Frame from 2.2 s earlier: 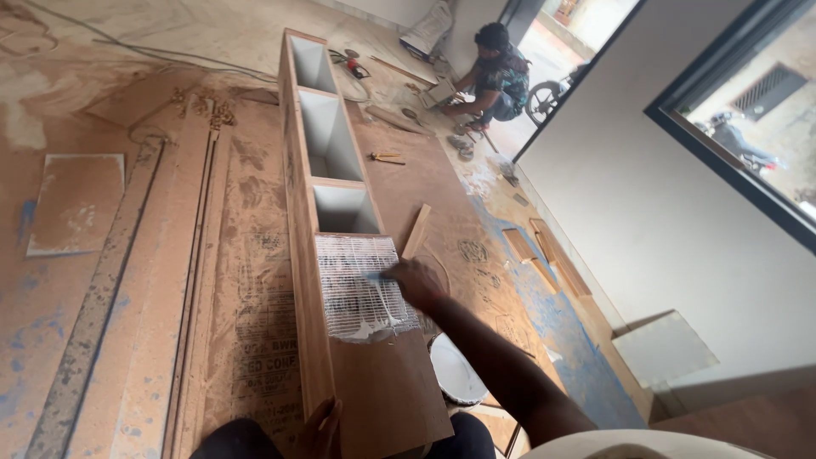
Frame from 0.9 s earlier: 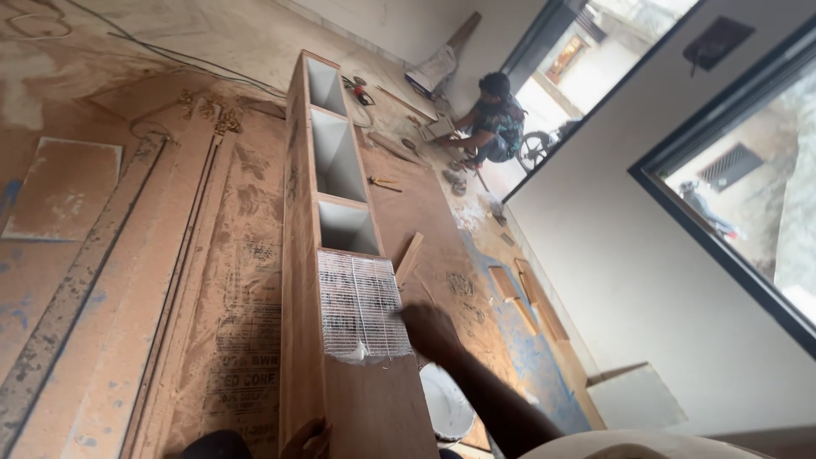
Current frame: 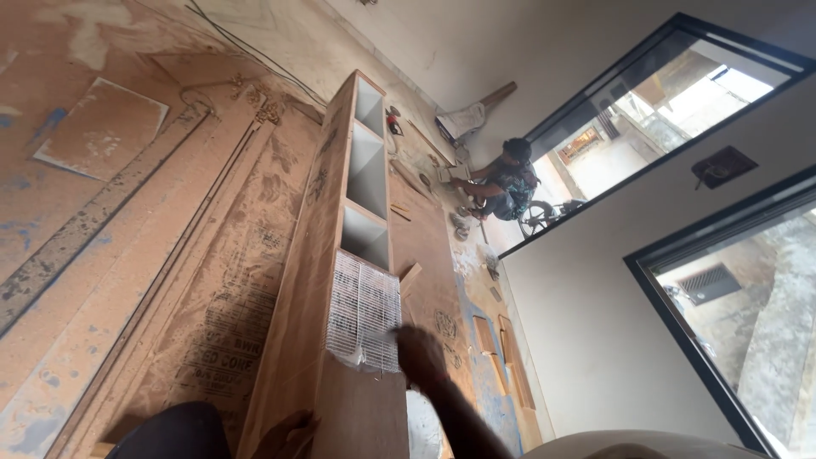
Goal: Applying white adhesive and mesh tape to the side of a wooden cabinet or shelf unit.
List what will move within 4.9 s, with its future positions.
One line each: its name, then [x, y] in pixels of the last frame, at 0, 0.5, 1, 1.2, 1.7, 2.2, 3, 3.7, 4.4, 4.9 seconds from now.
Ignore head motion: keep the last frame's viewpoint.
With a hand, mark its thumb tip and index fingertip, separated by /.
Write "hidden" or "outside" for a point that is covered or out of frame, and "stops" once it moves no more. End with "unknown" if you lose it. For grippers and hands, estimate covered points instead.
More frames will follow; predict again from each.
blue notched glue spreader: [391, 331] [373, 277] [383, 304] [364, 255] [342, 356] [381, 266] [399, 308] [389, 350] [394, 260] [396, 367]
left hand: [310, 442]/[315, 421] [310, 449]/[315, 421] outside/[314, 418] outside/[312, 417] outside/[312, 415] outside/[313, 410] outside/[318, 408] outside/[320, 406] [313, 452]/[316, 415] outside/[316, 422]
right hand: [401, 337]/[387, 331] [384, 285]/[368, 276] [390, 313]/[376, 305] [369, 267]/[359, 258] [367, 354]/[349, 346] [389, 275]/[378, 266] [410, 313]/[395, 309] [411, 351]/[397, 346] [404, 265]/[394, 261] [416, 357]/[402, 355]

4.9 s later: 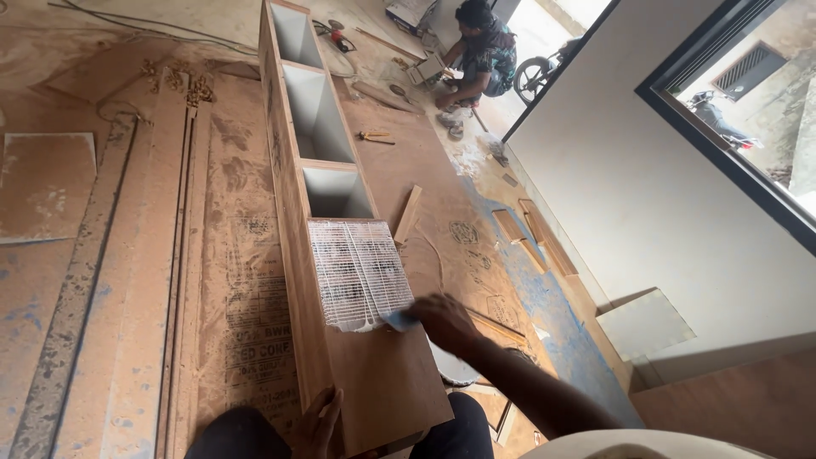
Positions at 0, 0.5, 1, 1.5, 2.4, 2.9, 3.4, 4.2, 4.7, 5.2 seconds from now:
blue notched glue spreader: [398, 320] [345, 221] [370, 342] [339, 238] [332, 227] [336, 313] [325, 236] [300, 249] [320, 264] [333, 252]
left hand: [370, 446]/[338, 395] [340, 420]/[339, 396] [345, 437]/[337, 404] [351, 454]/[336, 408] outside/[331, 400] outside/[333, 403] outside/[338, 395] [368, 450]/[339, 393] outside/[328, 395] outside/[331, 393]
right hand: [414, 304]/[401, 306] [356, 225]/[345, 224] [395, 325]/[376, 331] [350, 246]/[336, 241] [339, 235]/[331, 225] [347, 312]/[331, 311] [335, 242]/[323, 233] [319, 249]/[304, 243] [331, 268]/[315, 264] [339, 262]/[331, 252]

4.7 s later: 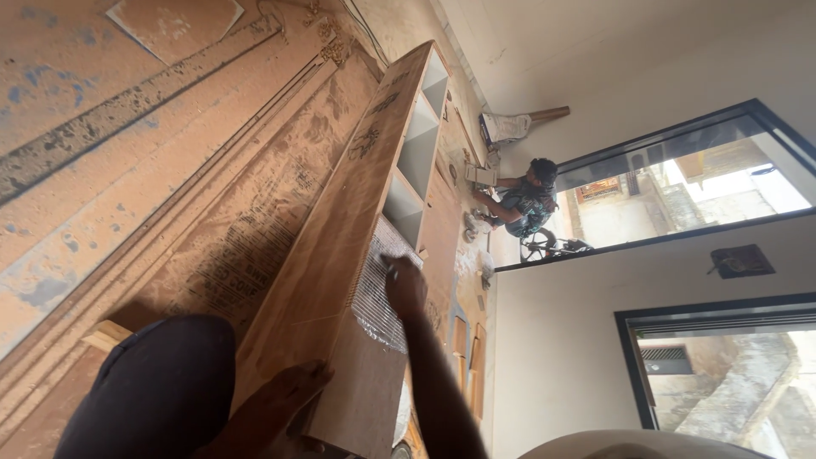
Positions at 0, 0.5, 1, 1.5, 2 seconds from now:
blue notched glue spreader: [386, 260] [405, 260] [389, 277] [381, 320] [443, 315]
right hand: [392, 270]/[382, 258] [404, 270]/[402, 258] [400, 287]/[389, 272] [403, 313]/[388, 307] [454, 319]/[438, 315]

